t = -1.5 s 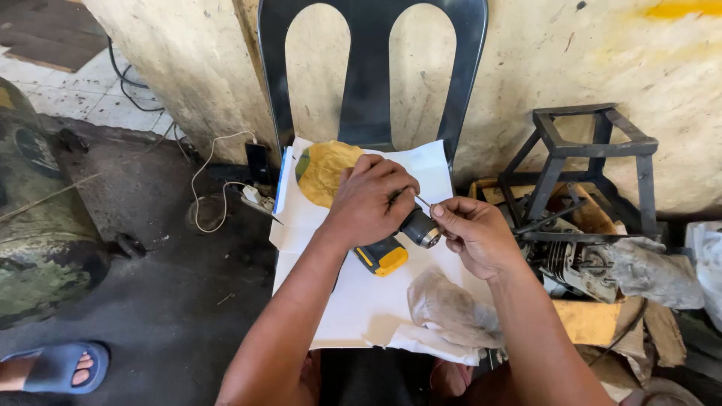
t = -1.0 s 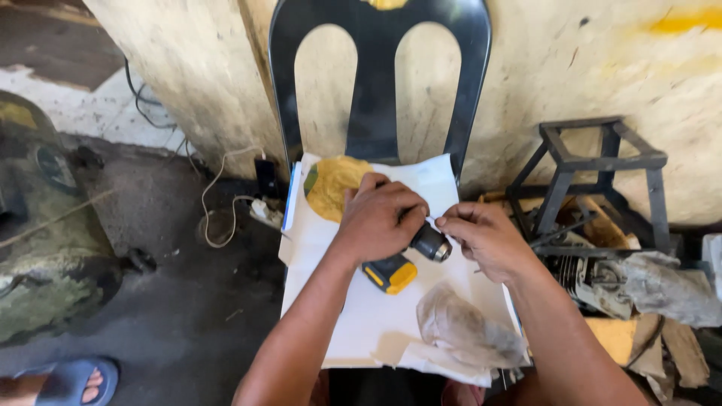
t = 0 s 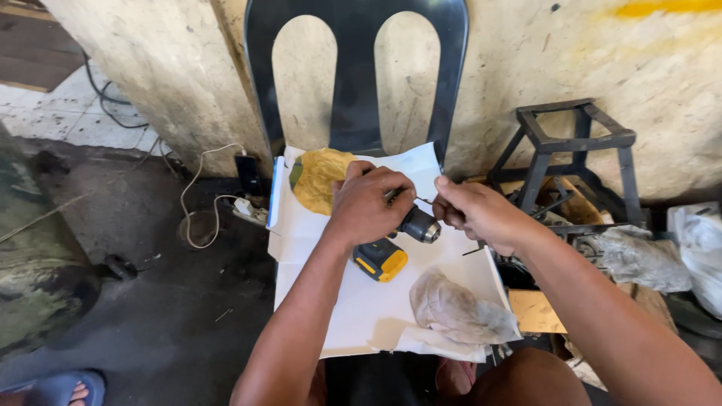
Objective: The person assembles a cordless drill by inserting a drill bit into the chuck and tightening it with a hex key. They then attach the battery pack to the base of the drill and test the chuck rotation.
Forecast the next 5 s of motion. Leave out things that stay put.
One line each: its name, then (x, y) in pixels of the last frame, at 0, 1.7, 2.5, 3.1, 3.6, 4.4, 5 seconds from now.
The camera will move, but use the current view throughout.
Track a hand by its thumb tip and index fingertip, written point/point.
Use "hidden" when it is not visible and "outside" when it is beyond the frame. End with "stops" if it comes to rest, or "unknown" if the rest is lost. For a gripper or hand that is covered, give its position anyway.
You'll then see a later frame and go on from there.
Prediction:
long L-shaped hex key: (439, 209) (432, 200) (436, 201) (434, 203) (433, 206) (437, 203) (432, 191)
left hand: (409, 192)/(415, 190) (411, 195)/(413, 192) (409, 195)/(414, 193) (409, 195)/(415, 193) (412, 196)/(414, 193) (410, 196)/(413, 195) (406, 245)/(401, 183)
right hand: (439, 176)/(448, 213) (434, 198)/(445, 201) (433, 198)/(441, 207) (433, 197)/(437, 212) (433, 205)/(438, 218) (446, 200)/(436, 194) (433, 179)/(419, 180)

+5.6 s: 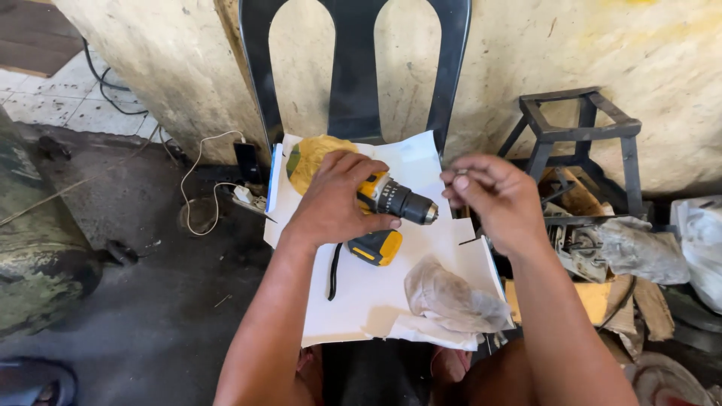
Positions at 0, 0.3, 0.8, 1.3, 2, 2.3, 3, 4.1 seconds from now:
yellow and black cordless drill: (380, 205) (383, 208) (376, 207) (379, 211) (382, 217) (384, 218) (387, 220) (381, 219)
long L-shaped hex key: (465, 180) (428, 203) (423, 206) (419, 197) stops
left hand: (394, 227)/(386, 170) (402, 219)/(402, 172) (400, 214)/(400, 182) (403, 210)/(407, 188) (398, 199)/(394, 194) stops
right hand: (454, 178)/(452, 162) (420, 198)/(415, 195) (423, 196)/(419, 198) (421, 196)/(419, 194) (423, 201)/(428, 208) (433, 202)/(441, 209) (411, 193)/(421, 216) (416, 185)/(428, 221)

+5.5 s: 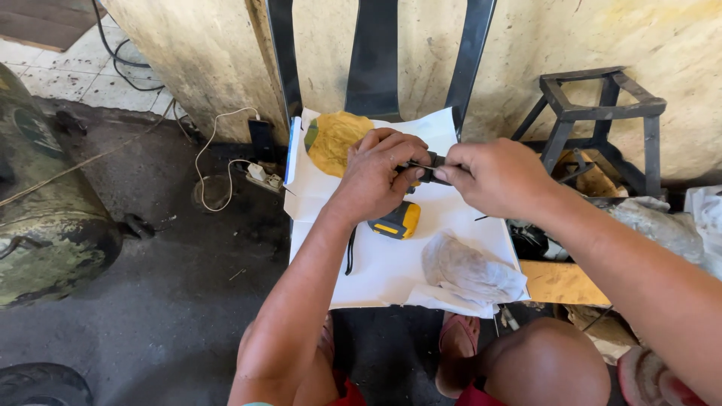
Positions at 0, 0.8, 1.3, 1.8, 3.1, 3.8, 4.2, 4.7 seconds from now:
right hand: (447, 167)/(455, 178) (449, 170)/(467, 183) (451, 165)/(467, 182) (451, 168)/(466, 183) (441, 166)/(459, 181) (448, 174)/(451, 173) (447, 169)/(454, 175) (444, 173)/(441, 173)

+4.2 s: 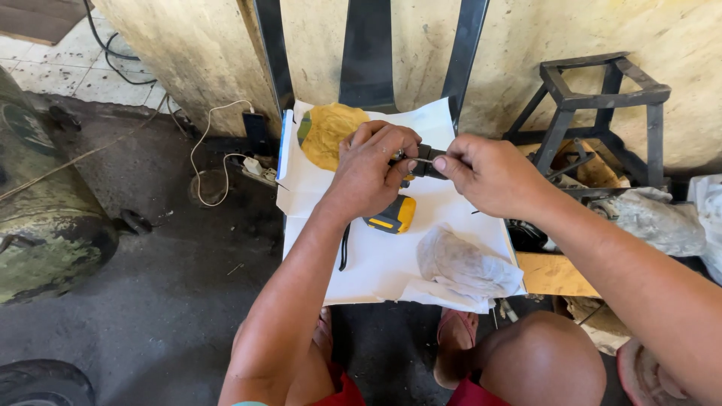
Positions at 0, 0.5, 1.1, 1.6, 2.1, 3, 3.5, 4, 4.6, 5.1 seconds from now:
yellow and black cordless drill: (400, 184) (397, 186) (386, 173) (394, 168) (375, 164) (392, 170) (393, 170) (397, 164) (404, 166) (393, 167)
long L-shaped hex key: (439, 162) (430, 166) (417, 163) (450, 150) (486, 136) (425, 166) (421, 165) (435, 162) (437, 162) (427, 168)
left hand: (413, 162)/(411, 160) (412, 162)/(415, 161) (394, 170)/(398, 121) (408, 182)/(390, 128) (363, 172)/(370, 121) (387, 173)/(392, 138) (393, 172)/(396, 146) (411, 160)/(407, 158) (417, 158)/(412, 160) (406, 159)/(405, 159)
right hand: (441, 162)/(448, 168) (436, 166)/(434, 166) (412, 155)/(412, 154) (435, 178)/(444, 174) (486, 142)/(480, 126) (430, 163)/(424, 161) (427, 163)/(417, 167) (436, 158)/(436, 162) (439, 151)/(432, 178) (429, 162)/(426, 187)

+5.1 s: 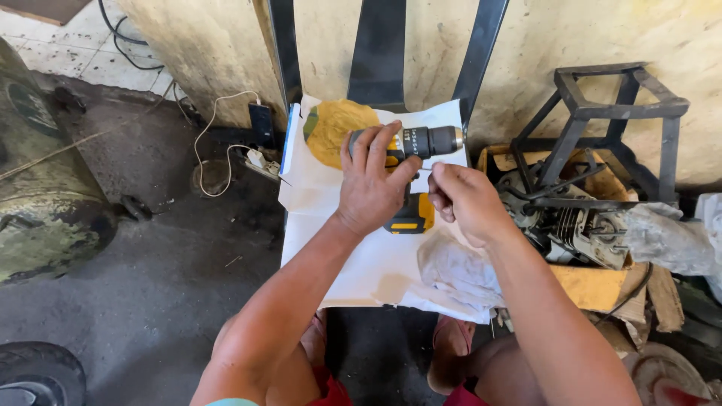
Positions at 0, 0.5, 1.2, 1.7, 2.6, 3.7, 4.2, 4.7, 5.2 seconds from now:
long L-shaped hex key: (435, 170) (450, 179) (446, 181) (440, 178) (444, 174) (449, 173) (453, 175) (453, 170) (444, 177)
left hand: (416, 159)/(414, 159) (432, 167)/(431, 172) (433, 166)/(430, 171) (423, 166)/(421, 171) (424, 172)/(417, 171) (423, 169)/(423, 179) (423, 167)/(427, 175) (421, 169)/(427, 177) (420, 168)/(424, 170)
right hand: (438, 164)/(434, 190) (453, 179)/(454, 178) (447, 182)/(445, 195) (445, 173)/(436, 178) (446, 172)/(436, 185) (448, 167)/(447, 181) (458, 170)/(449, 188) (458, 167)/(448, 180) (454, 175)/(439, 173)

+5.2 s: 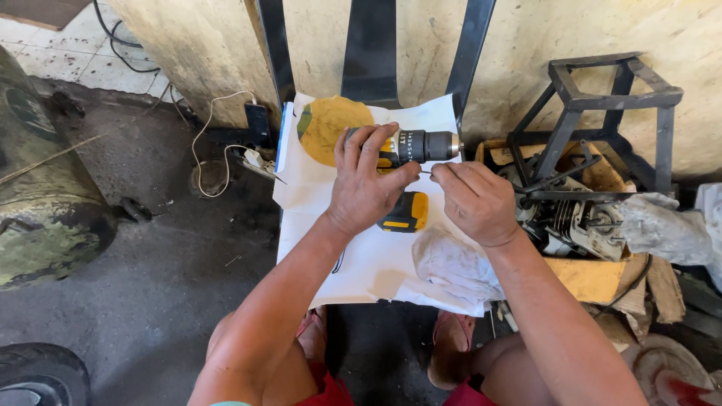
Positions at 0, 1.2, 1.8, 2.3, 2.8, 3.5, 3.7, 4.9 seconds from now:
yellow and black cordless drill: (397, 168) (394, 170) (392, 165) (388, 166) (390, 166) (388, 166) (382, 164) (363, 187)
left hand: (412, 166)/(414, 168) (405, 158)/(407, 169) (400, 156)/(404, 165) (395, 155)/(400, 163) (406, 164)/(403, 160) (387, 167)/(382, 127) (377, 174)/(382, 124) (350, 178)/(364, 135)
right hand: (445, 171)/(430, 170) (440, 161)/(435, 197) (432, 170)/(428, 191) (431, 165)/(430, 175) (430, 164)/(423, 170) (445, 165)/(424, 168) (402, 168)/(393, 166) (430, 179)/(427, 172)

